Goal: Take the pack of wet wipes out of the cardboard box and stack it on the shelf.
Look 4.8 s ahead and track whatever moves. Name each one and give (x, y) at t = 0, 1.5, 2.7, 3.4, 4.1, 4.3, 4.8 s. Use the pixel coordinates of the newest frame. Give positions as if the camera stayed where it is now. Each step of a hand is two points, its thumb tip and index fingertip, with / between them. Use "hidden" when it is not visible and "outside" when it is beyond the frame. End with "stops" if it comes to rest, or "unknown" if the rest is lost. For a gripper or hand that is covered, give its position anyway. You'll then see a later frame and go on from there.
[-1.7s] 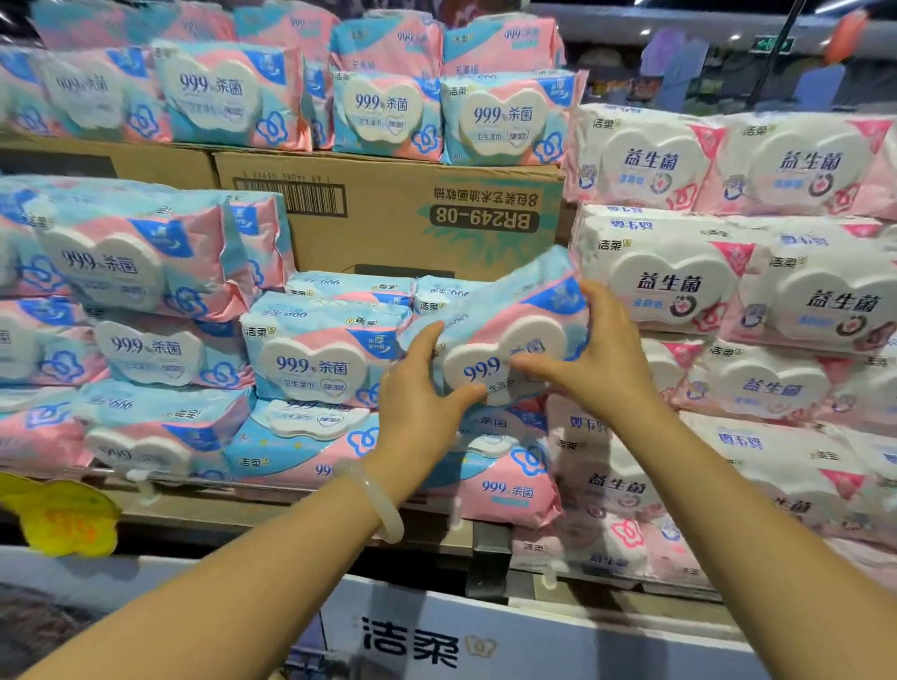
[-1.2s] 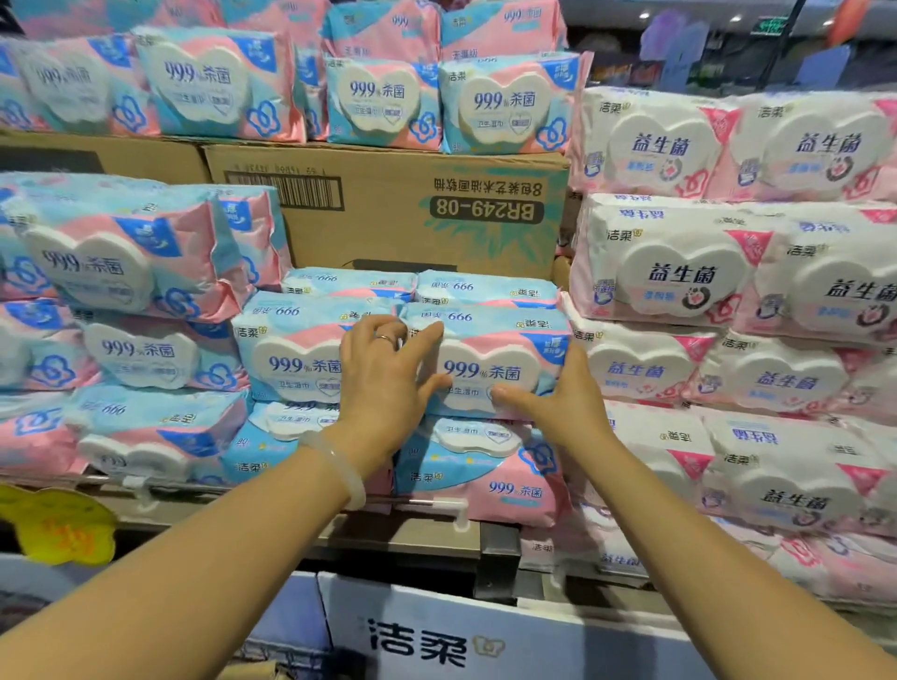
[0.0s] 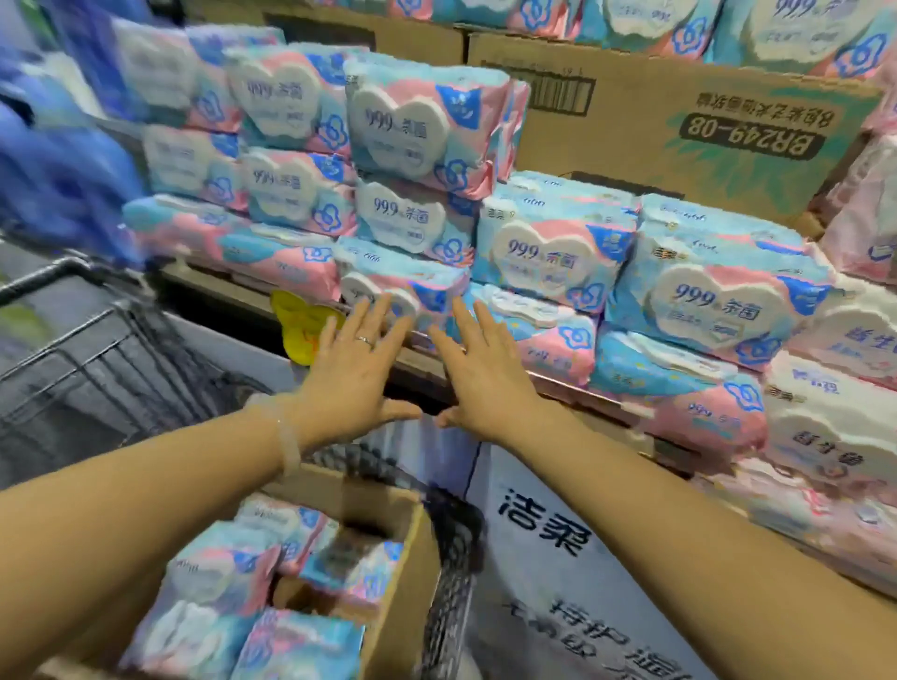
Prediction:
blue and pink wet wipes pack: (196, 624) (270, 589) (806, 91) (774, 115) (712, 121) (704, 118) (625, 117)
left hand: (423, 405)/(406, 307) (271, 596)/(271, 594) (672, 162)/(675, 142) (658, 216)/(642, 174) (654, 189)/(599, 101) (627, 171)/(589, 72) (585, 185)/(562, 84)
right hand: (433, 412)/(433, 316) (270, 608)/(299, 585) (715, 171)/(731, 112) (706, 197)/(715, 103) (682, 161)/(704, 145) (663, 159)/(690, 153) (591, 157)/(673, 64)

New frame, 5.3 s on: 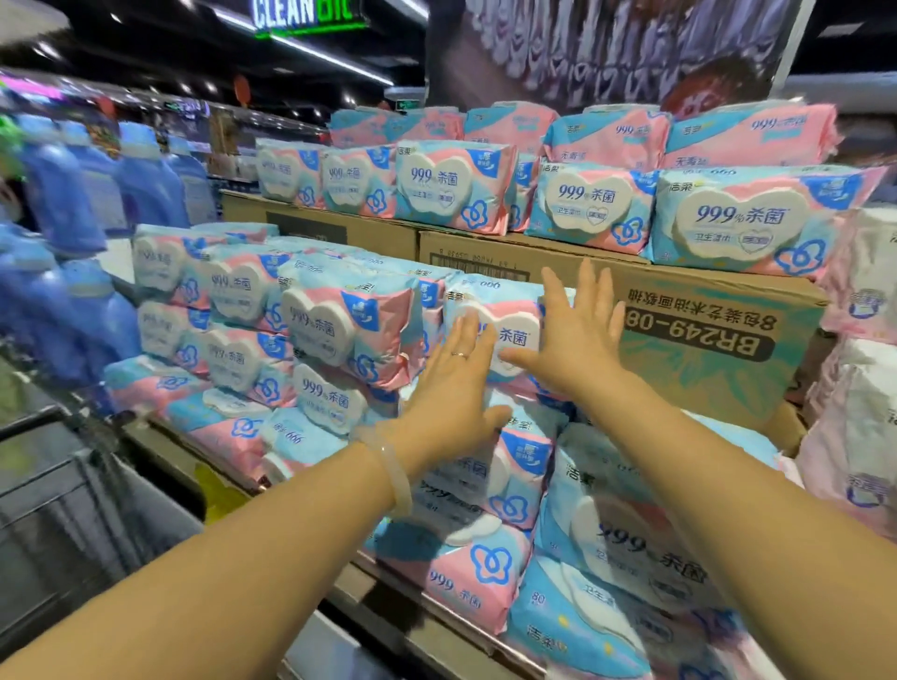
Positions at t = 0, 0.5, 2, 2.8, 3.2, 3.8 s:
blue and pink wet wipes pack: outside outside outside (327, 475) (615, 358) (675, 372)
left hand: (509, 399)/(489, 314) (227, 619)/(218, 500) outside (227, 543)/(267, 473) (599, 414)/(560, 346) (659, 399)/(635, 303)
right hand: (499, 346)/(548, 265) (254, 607)/(272, 512) outside (280, 506)/(327, 471) (637, 381)/(654, 336) (680, 401)/(751, 310)

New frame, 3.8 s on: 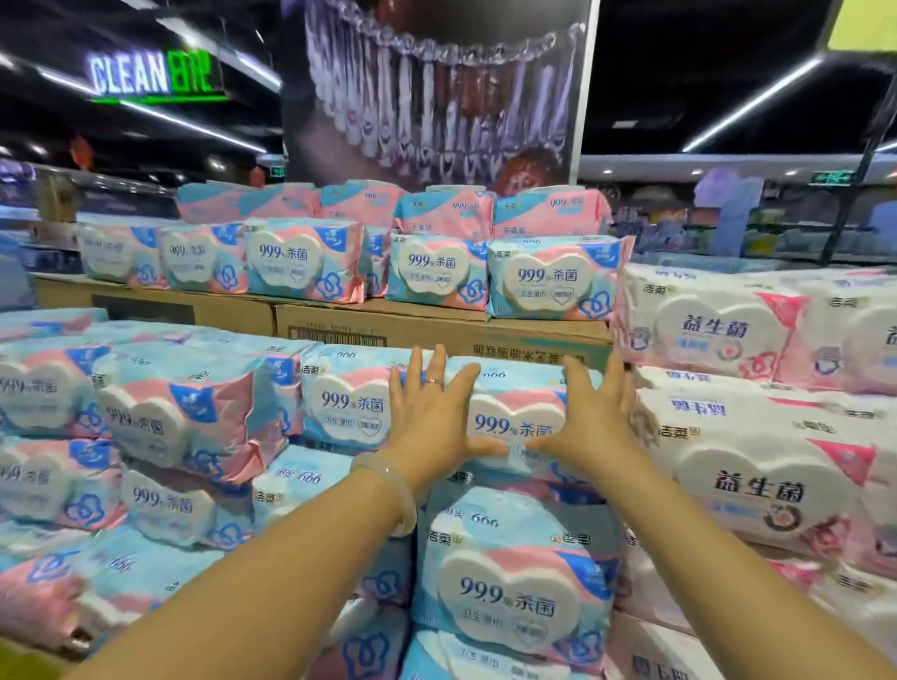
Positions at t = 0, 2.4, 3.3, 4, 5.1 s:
blue and pink wet wipes pack: (521, 414) hidden hidden hidden (568, 410)
blue and pink wet wipes pack: hidden outside outside outside (370, 438)
left hand: (507, 443)/(477, 358) outside outside outside (368, 479)/(297, 387)
right hand: (523, 441)/(564, 354) outside outside outside (363, 484)/(434, 431)

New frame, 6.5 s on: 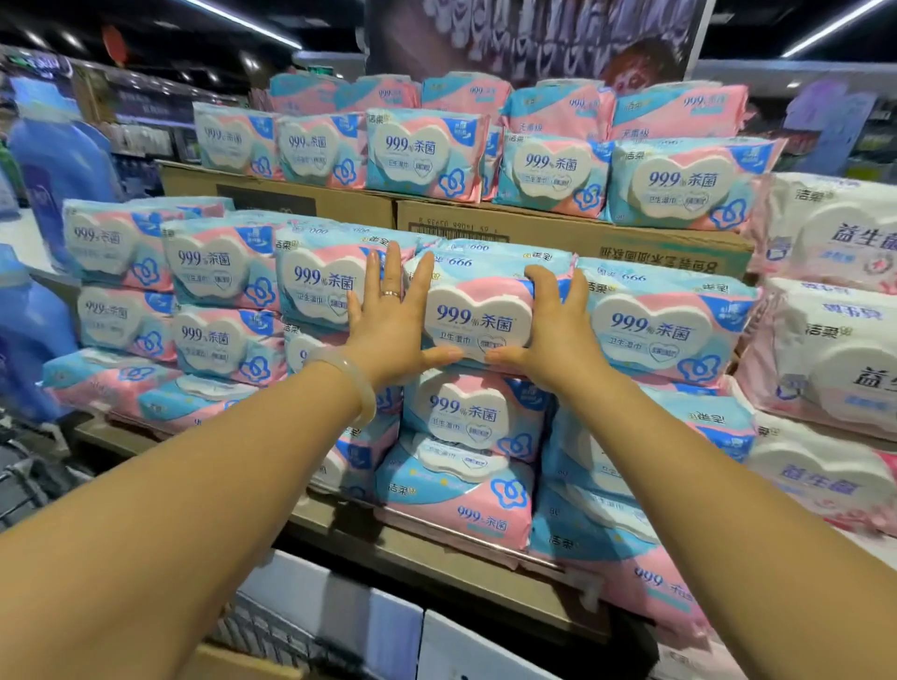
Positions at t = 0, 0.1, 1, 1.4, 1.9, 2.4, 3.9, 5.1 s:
blue and pink wet wipes pack: outside outside outside outside outside outside (700, 342) (667, 357)
left hand: (461, 350)/(427, 250) (453, 350)/(422, 247) outside outside outside outside (677, 377)/(606, 226) (375, 549)/(358, 435)
right hand: (486, 356)/(523, 272) (486, 356)/(533, 260) outside outside outside outside (696, 377)/(755, 339) (377, 545)/(373, 432)

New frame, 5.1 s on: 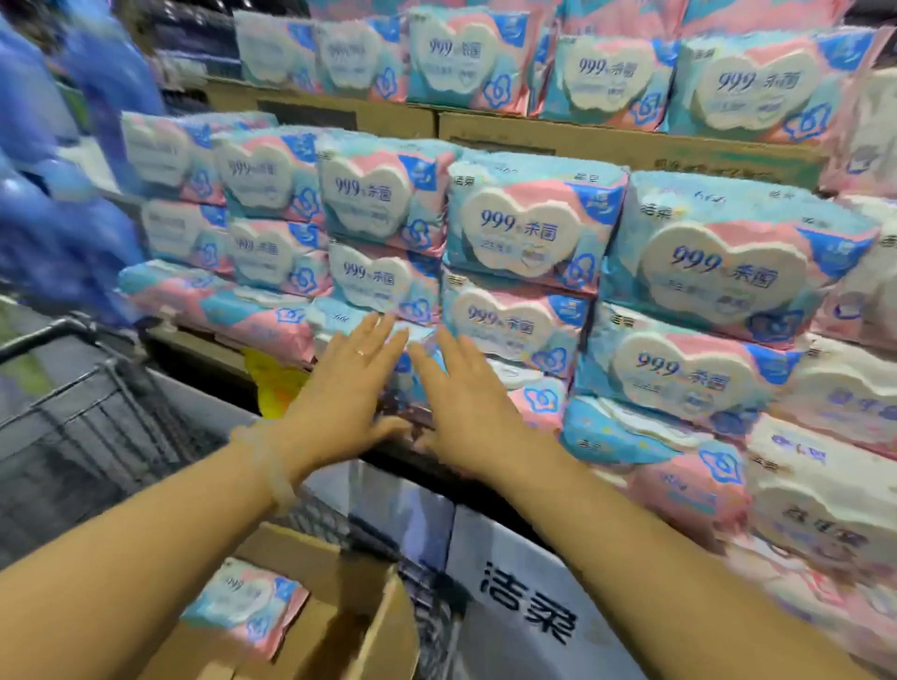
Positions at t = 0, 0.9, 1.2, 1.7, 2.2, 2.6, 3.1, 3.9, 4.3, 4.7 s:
blue and pink wet wipes pack: (245, 603) (245, 603) (247, 599) (214, 613) (194, 532) (357, 370) (636, 80) (582, 113) (602, 63) (605, 72)
left hand: (412, 435)/(398, 336) (182, 643)/(166, 590) (235, 608)/(233, 603) (193, 643)/(203, 617) (167, 568)/(178, 501) (320, 439)/(299, 330) (603, 134)/(569, 63) (558, 145)/(549, 55) (586, 87)/outside (583, 95)/(575, 28)
right hand: (413, 429)/(412, 331) (235, 636)/(282, 587) (233, 622)/(261, 623) (195, 624)/(240, 617) (181, 564)/(230, 532) (327, 419)/(407, 355) (637, 90)/(671, 68) (588, 126)/(656, 58) (616, 78)/outside (606, 100)/(656, 48)

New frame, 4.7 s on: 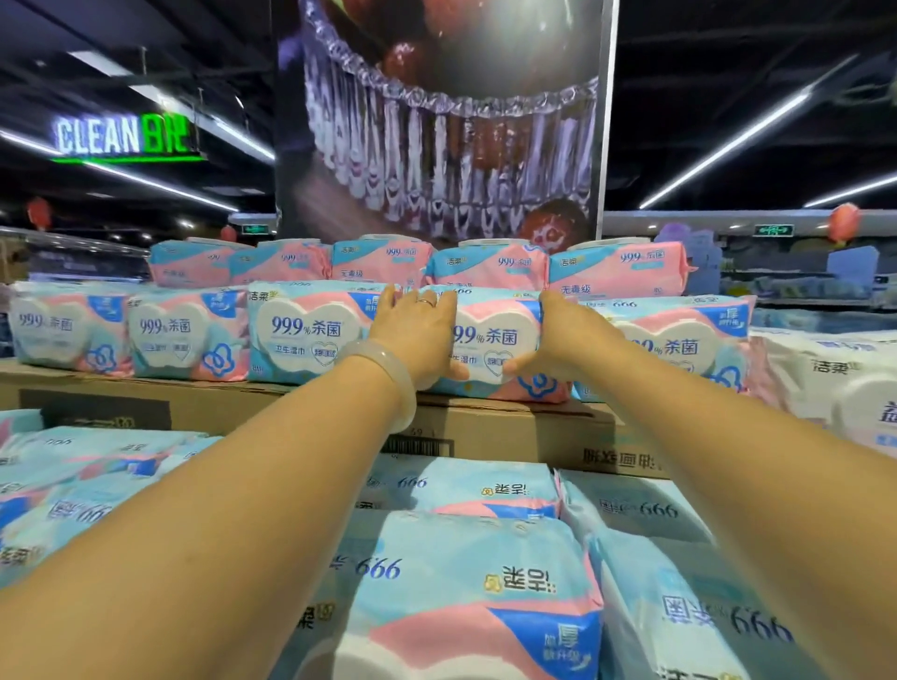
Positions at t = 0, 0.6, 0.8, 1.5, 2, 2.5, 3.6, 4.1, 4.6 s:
left hand: (471, 367)/(447, 298) (410, 422)/(393, 296) (201, 603)/(217, 395) unknown
right hand: (501, 373)/(538, 315) (425, 434)/(454, 353) (118, 604)/(183, 444) unknown

